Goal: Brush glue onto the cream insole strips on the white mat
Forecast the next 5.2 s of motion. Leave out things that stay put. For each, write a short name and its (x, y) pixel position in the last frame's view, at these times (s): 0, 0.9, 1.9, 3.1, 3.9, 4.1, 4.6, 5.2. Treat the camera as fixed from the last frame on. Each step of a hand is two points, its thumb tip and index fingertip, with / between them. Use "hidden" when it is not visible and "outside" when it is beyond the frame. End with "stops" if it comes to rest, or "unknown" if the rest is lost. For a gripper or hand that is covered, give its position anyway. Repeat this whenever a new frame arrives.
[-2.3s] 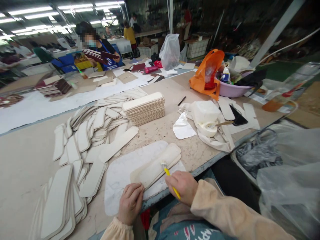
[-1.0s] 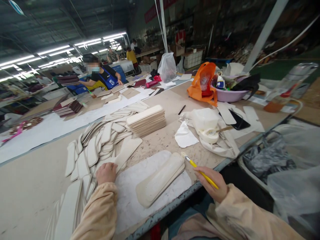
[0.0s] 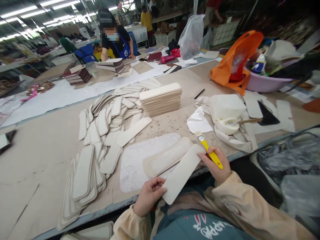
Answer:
yellow glue brush: (209, 151) (195, 142) (194, 139) (193, 138) (231, 124) (249, 126) (306, 133) (296, 136)
beige insole base strip: (169, 157) (169, 157) (169, 157) (169, 157) (192, 171) (203, 181) (247, 195) (253, 196)
cream insole strip: (183, 173) (170, 156) (169, 157) (169, 157) (191, 168) (201, 177) (239, 188) (245, 190)
left hand: (166, 188)/(166, 184) (153, 163)/(149, 161) (154, 162)/(151, 161) (154, 162)/(152, 160) (170, 188)/(167, 182) (184, 198)/(184, 187) (226, 201)/(219, 195) (237, 201)/(227, 192)
right hand: (200, 155)/(208, 153) (188, 145)/(192, 144) (189, 143)/(190, 143) (188, 144)/(191, 142) (217, 129)/(227, 125) (230, 132)/(238, 128) (280, 139)/(292, 137) (273, 145)/(285, 138)

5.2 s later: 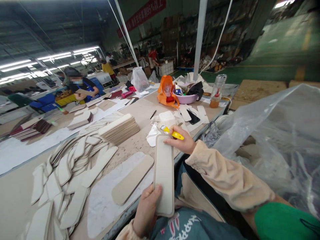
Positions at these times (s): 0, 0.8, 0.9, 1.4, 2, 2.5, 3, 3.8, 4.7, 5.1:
yellow glue brush: (173, 133) (170, 133) (170, 133) (171, 134) (169, 133) (169, 134) (163, 134) (146, 155) (152, 150) (153, 149)
beige insole base strip: (164, 175) (161, 171) (161, 170) (162, 170) (160, 169) (158, 166) (150, 167) (132, 174) (135, 172) (135, 169)
cream insole strip: (164, 174) (161, 170) (160, 170) (161, 169) (159, 168) (157, 165) (149, 166) (131, 173) (135, 171) (135, 168)
left hand: (162, 184)/(166, 183) (164, 199)/(165, 191) (163, 197)/(166, 191) (161, 195)/(165, 191) (154, 189)/(162, 189) (154, 192)/(159, 190) (144, 187)/(151, 189) (121, 182)/(121, 190) (122, 183)/(119, 192) (119, 182)/(118, 189)
right hand: (165, 141)/(171, 135) (162, 140)/(169, 135) (162, 140)/(169, 135) (163, 140)/(170, 135) (163, 139)/(169, 136) (162, 140)/(169, 136) (157, 138)/(163, 136) (145, 161)/(144, 161) (149, 157)/(151, 155) (150, 156)/(153, 153)

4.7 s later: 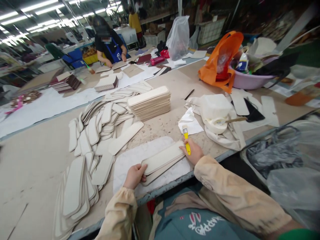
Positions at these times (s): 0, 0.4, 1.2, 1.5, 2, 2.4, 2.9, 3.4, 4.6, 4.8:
yellow glue brush: (186, 141) (190, 140) (171, 79) (171, 85) (196, 128) (260, 131) (231, 123) (245, 123) (224, 139) (179, 157)
beige insole base strip: (163, 159) (166, 157) (147, 94) (148, 98) stops
cream insole strip: (163, 157) (165, 156) (147, 93) (148, 97) stops
left hand: (148, 165)/(144, 173) (146, 164)/(144, 170) (125, 96)/(126, 102) (128, 100)/(128, 104) (147, 170)/(140, 152) (152, 178)/(146, 162) (146, 180)/(141, 164) (146, 179)/(141, 164) (146, 181)/(138, 164) (146, 182)/(135, 163)
right hand: (182, 147)/(184, 145) (185, 147)/(189, 145) (164, 82)/(168, 81) (165, 87)/(169, 85) (192, 131)/(194, 130) (254, 128)/(250, 129) (228, 120)/(229, 122) (243, 117)/(241, 123) (229, 135)/(225, 138) (183, 153)/(181, 154)

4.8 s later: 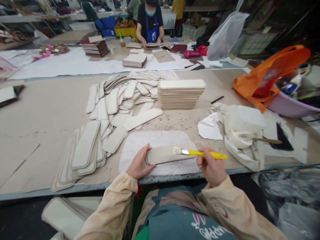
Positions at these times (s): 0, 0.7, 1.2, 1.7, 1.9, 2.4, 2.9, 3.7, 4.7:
yellow glue brush: (200, 153) (167, 153) (199, 149) (184, 154) (169, 156) (194, 155) (214, 151) (172, 153) (212, 148)
right hand: (207, 150)/(203, 152) (168, 150)/(168, 153) (200, 146)/(199, 148) (186, 151)/(185, 154) (170, 153)/(169, 156) (194, 152)/(193, 155) (213, 149)/(212, 152) (173, 150)/(172, 153) (211, 147)/(210, 149)

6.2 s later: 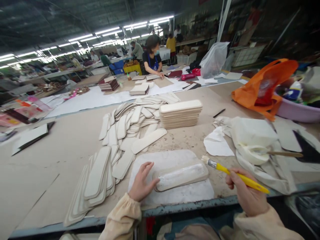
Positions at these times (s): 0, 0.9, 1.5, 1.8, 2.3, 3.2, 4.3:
yellow glue brush: (235, 175) (246, 178) (251, 174) (231, 174) (224, 171) (211, 163) (209, 165)
cream insole strip: hidden (144, 137) (154, 148) (198, 194) (186, 179) (181, 174) (179, 175)
left hand: (155, 177)/(153, 161) (135, 146)/(133, 146) (141, 162)/(141, 160) (167, 197)/(168, 199) (162, 184)/(160, 175) (161, 178)/(157, 173) (161, 177)/(158, 174)
right hand: (231, 173)/(229, 172) (247, 178)/(243, 175) (246, 177)/(242, 172) (231, 178)/(231, 176) (213, 174)/(222, 175) (205, 165)/(208, 166) (203, 169)/(205, 168)

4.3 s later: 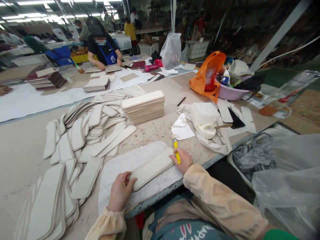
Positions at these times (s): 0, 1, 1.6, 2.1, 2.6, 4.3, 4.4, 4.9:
yellow glue brush: (177, 151) (188, 132) (207, 141) (208, 139) (195, 127) (185, 139) (179, 155) (145, 177)
beige insole base strip: (154, 170) (159, 177) (177, 192) (178, 179) (165, 162) (142, 100) stops
cream insole strip: (153, 168) (159, 176) (177, 189) (178, 177) (165, 160) (142, 99) stops
left hand: (135, 177)/(132, 175) (143, 204)/(143, 200) (160, 222)/(157, 221) (165, 212)/(163, 202) (148, 186)/(146, 187) (122, 173)/(124, 170) (125, 190)/(128, 185) (131, 194)/(136, 188)
right hand: (172, 155)/(174, 154) (178, 141)/(188, 133) (195, 151)/(204, 142) (196, 146)/(205, 138) (185, 133)/(194, 127) (182, 139)/(181, 139) (177, 155)/(175, 155) (143, 177)/(144, 181)

